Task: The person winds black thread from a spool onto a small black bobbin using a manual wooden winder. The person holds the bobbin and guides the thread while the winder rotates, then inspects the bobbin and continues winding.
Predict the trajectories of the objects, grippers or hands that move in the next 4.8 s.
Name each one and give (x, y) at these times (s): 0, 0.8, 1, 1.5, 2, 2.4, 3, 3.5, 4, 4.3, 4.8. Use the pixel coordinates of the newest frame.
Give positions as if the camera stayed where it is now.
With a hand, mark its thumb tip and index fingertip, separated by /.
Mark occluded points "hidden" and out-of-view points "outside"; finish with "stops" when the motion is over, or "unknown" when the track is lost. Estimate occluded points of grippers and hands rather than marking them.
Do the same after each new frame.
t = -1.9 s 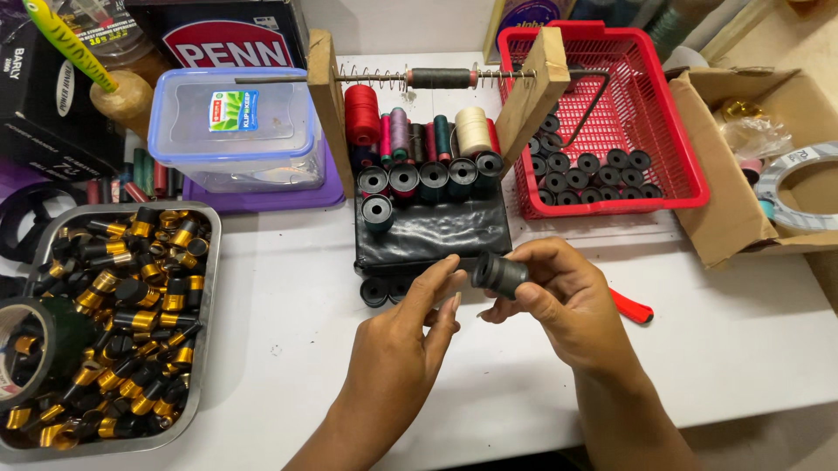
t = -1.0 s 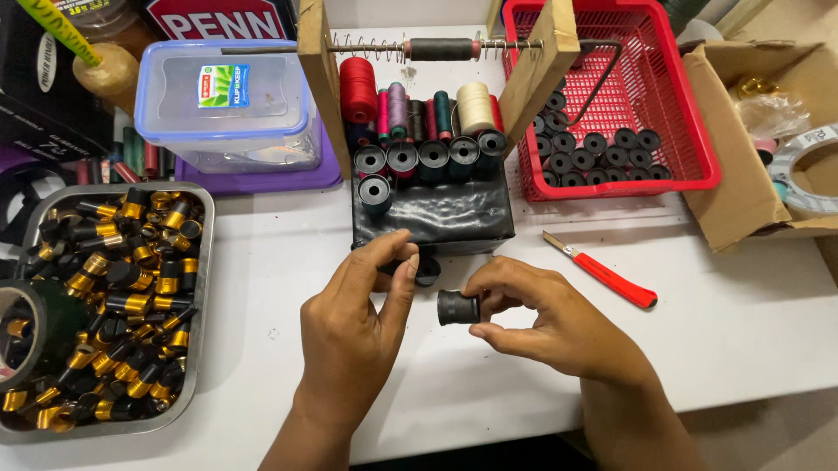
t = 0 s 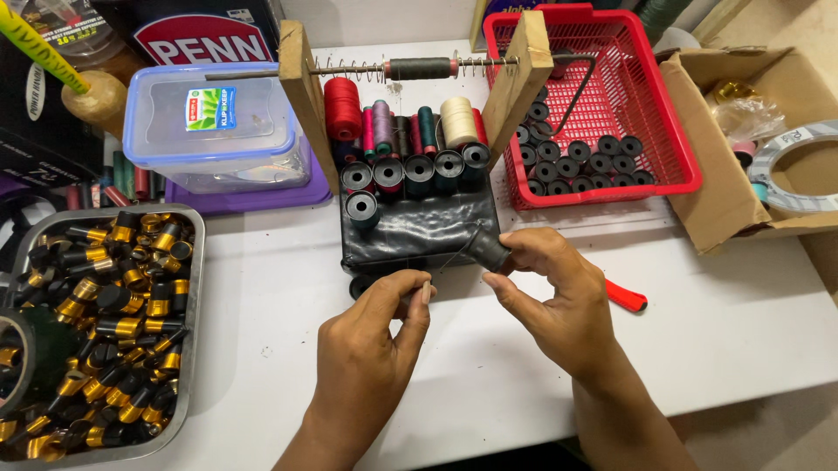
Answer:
small black bobbin: (487, 250) (503, 243) (504, 246) (498, 248) (465, 283) (470, 279) (473, 273) (475, 270) (483, 260) (482, 265) (489, 263)
left hand: (419, 294)/(426, 287) (433, 303)/(427, 259) (440, 305)/(431, 261) (392, 279)/(381, 248) (435, 292)/(439, 254) (445, 295)/(448, 271) (453, 306)/(457, 266) (455, 306)/(460, 260) (461, 313)/(464, 260) (462, 316)/(462, 258) (470, 325)/(469, 260)
right hand: (488, 279)/(506, 241) (517, 265)/(522, 237) (522, 261)/(520, 236) (514, 269)/(518, 241) (481, 306)/(486, 274) (484, 301)/(488, 270) (487, 293)/(474, 260) (490, 284)/(473, 262) (488, 285)/(484, 240) (491, 282)/(474, 257) (485, 279)/(485, 251)

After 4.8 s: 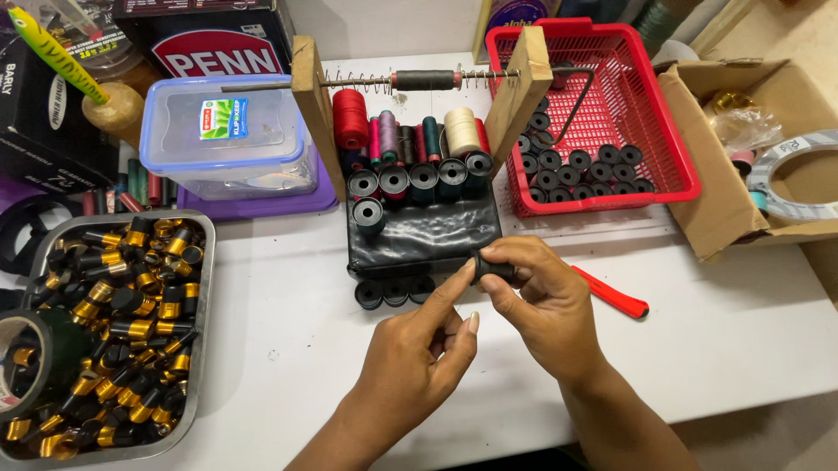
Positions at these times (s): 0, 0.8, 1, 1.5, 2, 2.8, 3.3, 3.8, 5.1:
right hand: (486, 282)/(487, 255) (484, 284)/(491, 250) (488, 283)/(490, 250) (491, 285)/(491, 248) (492, 280)/(488, 249) (481, 290)/(494, 251) (493, 279)/(493, 247) (487, 289)/(496, 248) (507, 272)/(496, 239)

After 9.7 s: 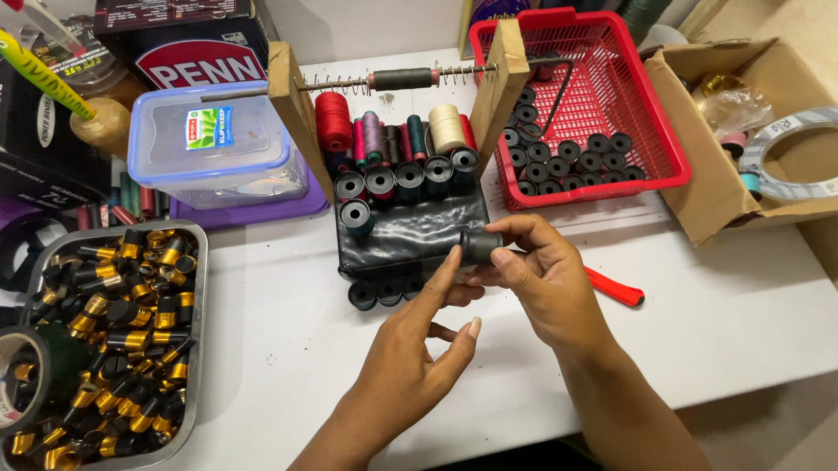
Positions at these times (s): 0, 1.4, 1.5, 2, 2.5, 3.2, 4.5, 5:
small black bobbin: (481, 246) (497, 234) (498, 234) (489, 236) (496, 235) (492, 256) (482, 246) (493, 239)
left hand: (476, 329)/(459, 246) (474, 324)/(466, 253) (475, 324)/(464, 253) (479, 328)/(468, 255) (479, 326)/(471, 261) (450, 300)/(462, 268) (407, 295)/(407, 294) (415, 301)/(418, 302)
right hand: (498, 253)/(490, 231) (521, 237)/(506, 221) (521, 234)/(508, 221) (512, 237)/(498, 218) (502, 251)/(502, 217) (512, 262)/(501, 239) (487, 271)/(494, 241) (494, 262)/(506, 233)

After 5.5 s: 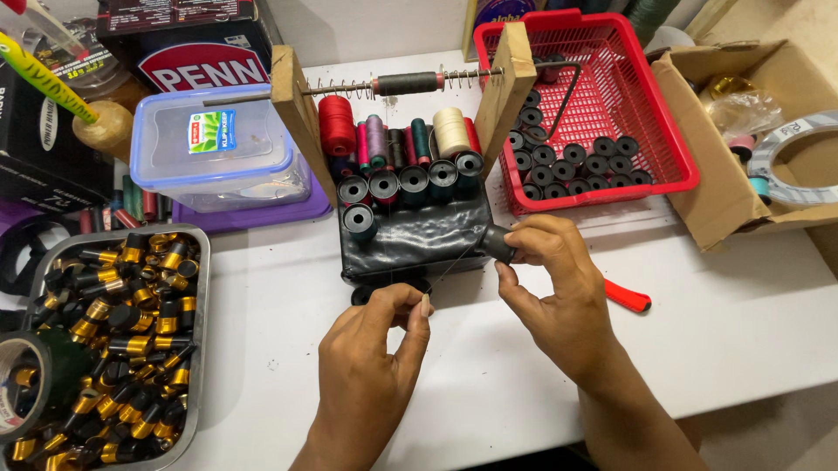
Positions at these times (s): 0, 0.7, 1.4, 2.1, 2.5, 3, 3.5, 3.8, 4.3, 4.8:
small black bobbin: (496, 243) (504, 241) (516, 236) (517, 234) (506, 251) (484, 316) (452, 300) (469, 271) (492, 256) (507, 248)
left hand: (419, 307)/(421, 307) (431, 310)/(431, 309) (435, 309)/(433, 289) (433, 309)/(433, 305) (442, 309)/(445, 308) (439, 306)/(445, 295) (389, 295)/(390, 282) (401, 306)/(406, 298) (423, 309)/(425, 309) (437, 316)/(432, 292)
right hand: (502, 265)/(507, 239) (507, 264)/(519, 232) (510, 261)/(533, 227) (511, 260)/(534, 225) (515, 267)/(519, 242) (508, 323)/(492, 299) (460, 324)/(465, 294) (471, 298)/(484, 263) (487, 283)/(508, 250) (512, 271)/(527, 242)

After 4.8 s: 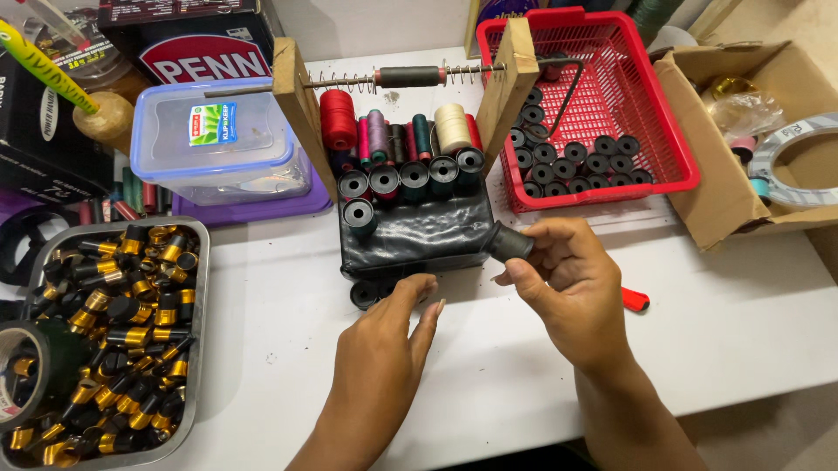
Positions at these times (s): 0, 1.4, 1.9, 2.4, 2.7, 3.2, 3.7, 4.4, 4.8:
small black bobbin: (508, 243) (478, 370) (473, 263) (482, 253) (492, 249) (503, 239) (511, 234) (503, 255) (492, 278)
left hand: (437, 311)/(432, 287) (406, 288)/(403, 270) (408, 307)/(410, 302) (418, 313)/(420, 309) (425, 314)/(427, 312) (439, 313)/(438, 294) (431, 310)/(434, 292) (437, 311)/(438, 305) (440, 311)/(443, 299)
right hand: (513, 267)/(528, 238) (498, 379)/(483, 347) (475, 290)/(485, 259) (483, 281)/(499, 248) (489, 275)/(509, 241) (509, 266)/(520, 241) (512, 264)/(532, 229) (519, 264)/(519, 245) (516, 281)/(503, 268)

